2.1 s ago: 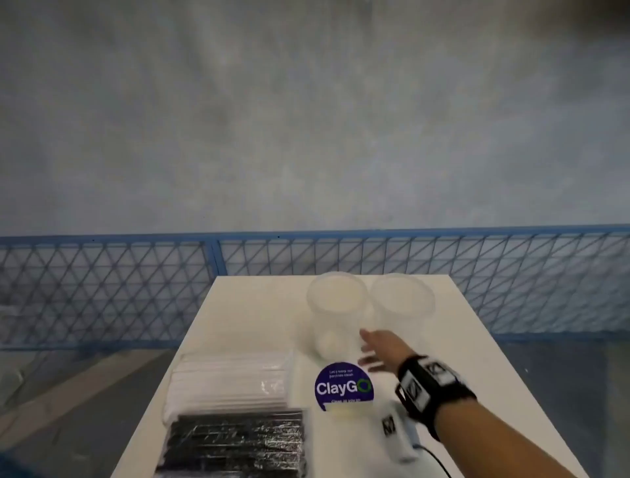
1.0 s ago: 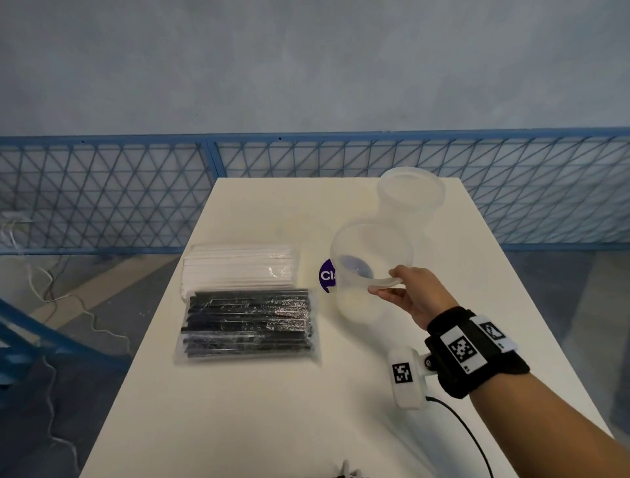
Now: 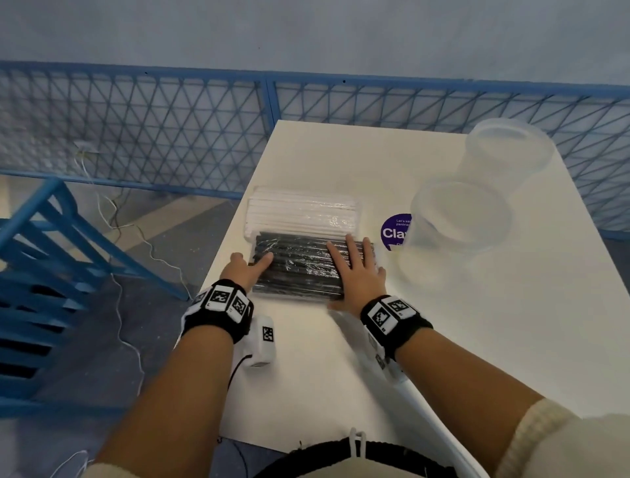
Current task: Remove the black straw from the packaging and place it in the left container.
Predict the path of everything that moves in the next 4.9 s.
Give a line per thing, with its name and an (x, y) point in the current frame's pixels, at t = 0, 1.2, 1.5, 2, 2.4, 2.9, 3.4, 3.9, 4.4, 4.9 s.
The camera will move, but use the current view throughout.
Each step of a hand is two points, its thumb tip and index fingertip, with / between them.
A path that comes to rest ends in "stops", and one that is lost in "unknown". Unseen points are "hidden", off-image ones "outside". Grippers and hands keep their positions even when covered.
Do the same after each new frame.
plastic pack of black straws: (307, 266) (372, 305) (376, 306) (373, 300) (372, 293) (377, 292) (378, 294) (378, 295) (373, 262) (376, 264)
left hand: (272, 254)/(242, 258) (371, 254)/(356, 224) (379, 284)/(369, 240) (374, 306)/(358, 243) (369, 286)/(346, 233) (380, 282)/(359, 231) (381, 290)/(361, 240) (384, 290)/(370, 232) (397, 277)/(385, 219) (398, 266)/(386, 221)
right hand: (325, 305)/(331, 241) (402, 287)/(391, 237) (421, 282)/(425, 238) (401, 265)/(414, 258) (411, 242)/(428, 227) (392, 282)/(400, 221) (425, 180)/(439, 183) (400, 214)/(393, 213) (404, 223)/(395, 198) (426, 204)/(429, 206)

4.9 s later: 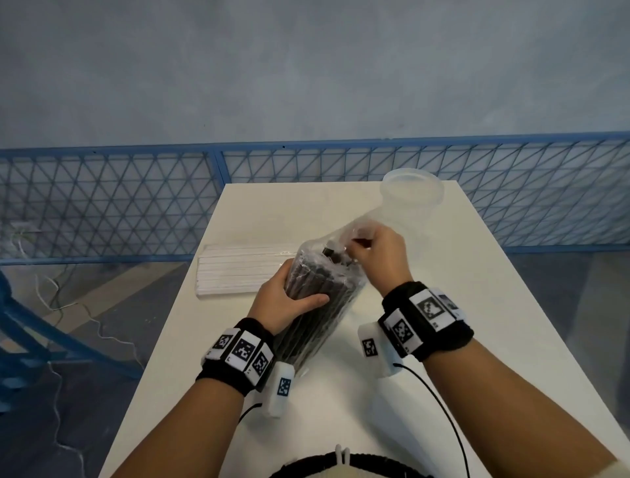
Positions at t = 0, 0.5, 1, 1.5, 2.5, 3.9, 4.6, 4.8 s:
plastic pack of black straws: (315, 301) (312, 313) (310, 315) (313, 311) (317, 316) (319, 304) (317, 310) (317, 315)
bunch of wrapped black straws: hidden (329, 240) (334, 244) (337, 245) (336, 240) (362, 214) (381, 203) (372, 208)
left hand: (329, 298)/(314, 261) (320, 299)/(308, 268) (319, 298)/(305, 264) (323, 304)/(305, 260) (324, 288)/(311, 257) (334, 274)/(323, 250) (326, 278)/(318, 259) (327, 281)/(318, 260)
right hand: (344, 242)/(347, 243) (336, 263)/(340, 257) (350, 236)/(349, 234) (320, 263)/(332, 250) (323, 236)/(339, 216) (351, 199)/(360, 191) (359, 199)/(366, 196) (334, 232)/(340, 220)

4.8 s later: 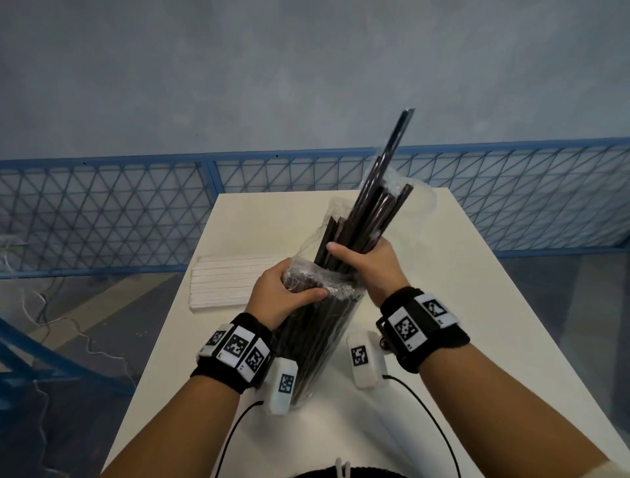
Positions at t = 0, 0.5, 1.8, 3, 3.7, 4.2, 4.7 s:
plastic pack of black straws: (314, 328) (300, 337) (290, 328) (309, 304) (311, 301) (305, 304) (301, 309)
bunch of wrapped black straws: (366, 219) (411, 193) (489, 168) (392, 245) stops
left hand: (323, 293)/(314, 272) (308, 289)/(298, 278) (290, 271)/(276, 266) (317, 285)/(298, 259) (326, 296)/(308, 264) (316, 294)/(301, 261) (305, 288)/(291, 263)
right hand: (330, 244)/(335, 231) (373, 192)/(383, 194) (437, 161)/(463, 162) (309, 254)/(318, 245) (312, 285)/(321, 267) (296, 277)/(307, 261) (314, 215)/(318, 201)

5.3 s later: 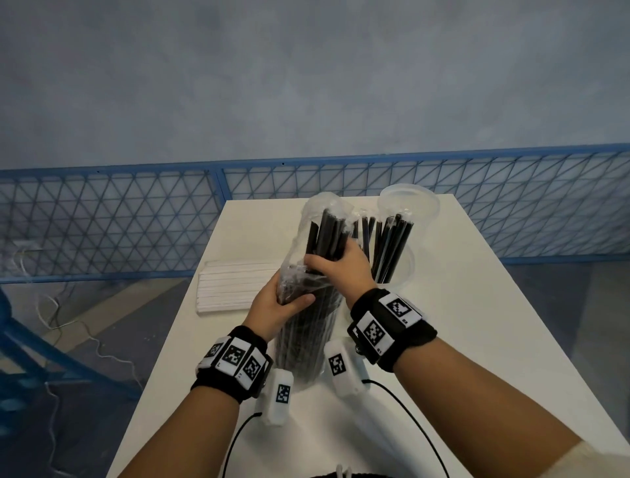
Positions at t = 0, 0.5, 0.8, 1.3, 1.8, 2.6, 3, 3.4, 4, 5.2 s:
plastic pack of black straws: (306, 317) (307, 316) (307, 316) (308, 315) (297, 313) (303, 298) (306, 300) (310, 300) (305, 307) (305, 312)
bunch of wrapped black straws: (330, 251) (339, 225) (333, 240) (355, 220) (419, 219) (413, 197) (394, 232) hidden hidden hidden
left hand: (313, 296)/(304, 269) (311, 289)/(299, 267) (317, 290)/(302, 261) (318, 288)/(303, 265) (294, 280)/(281, 267) (297, 273)/(286, 259) (302, 276)/(289, 261) (311, 279)/(291, 262) (322, 296)/(293, 267) (320, 313)/(288, 267)
right hand: (301, 257)/(316, 246) (321, 205)/(327, 202) (304, 245)/(307, 236) (320, 234)/(327, 227) (398, 206)/(401, 210) (384, 204)/(399, 196) (378, 217)/(390, 208) (343, 219)/(348, 210) (327, 278)/(319, 247) (298, 297)/(302, 266)

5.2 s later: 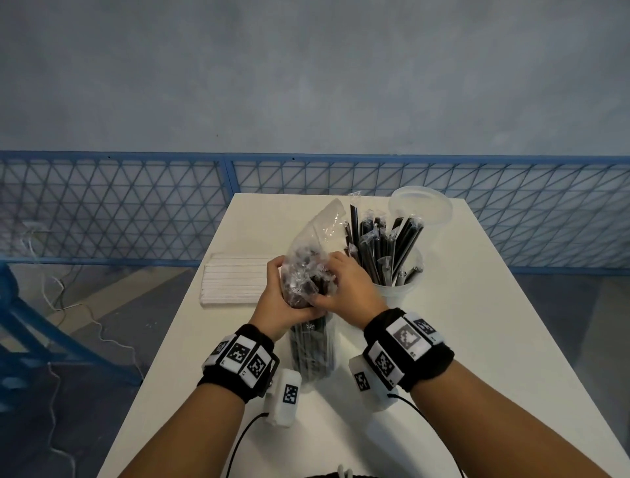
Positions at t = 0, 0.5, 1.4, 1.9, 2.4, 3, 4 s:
plastic pack of black straws: (311, 310) (314, 315) (324, 321) (319, 318) (315, 321) (303, 313) (315, 310)
bunch of wrapped black straws: hidden (328, 282) (343, 272) (349, 239) (397, 224) (459, 204) (370, 245)
left hand: (326, 313)/(296, 264) (323, 305)/(312, 270) (323, 294)/(320, 279) (318, 287)/(312, 277) (317, 285)/(311, 274) (291, 280)/(285, 275) (307, 280)/(301, 269)
right hand: (305, 296)/(310, 264) (301, 287)/(310, 268) (314, 270)/(326, 254) (327, 245)/(328, 226) (369, 215)/(377, 212) (434, 190)/(450, 190) (380, 223)/(380, 177)

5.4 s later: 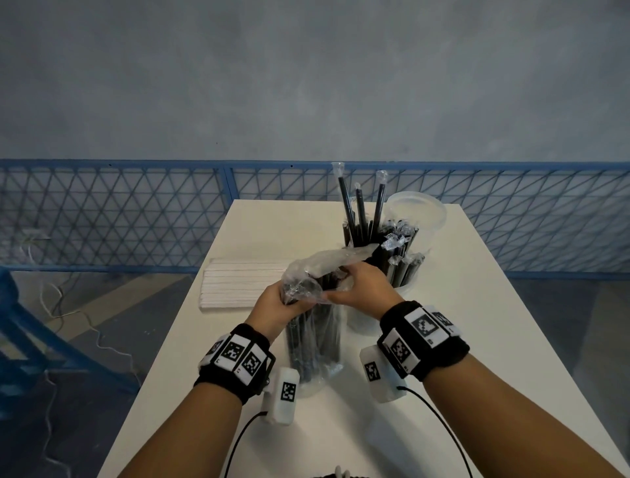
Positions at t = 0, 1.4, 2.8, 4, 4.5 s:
bunch of wrapped black straws: hidden (339, 269) (386, 252) hidden hidden
left hand: (314, 300)/(314, 285) (312, 275)/(317, 271) (295, 280)/(297, 277) (306, 287)/(307, 275) (313, 293)/(320, 294)
right hand: (319, 294)/(325, 270) (319, 264)/(320, 251) (369, 225)/(378, 220) (313, 284)/(309, 280) (296, 298)/(298, 292)

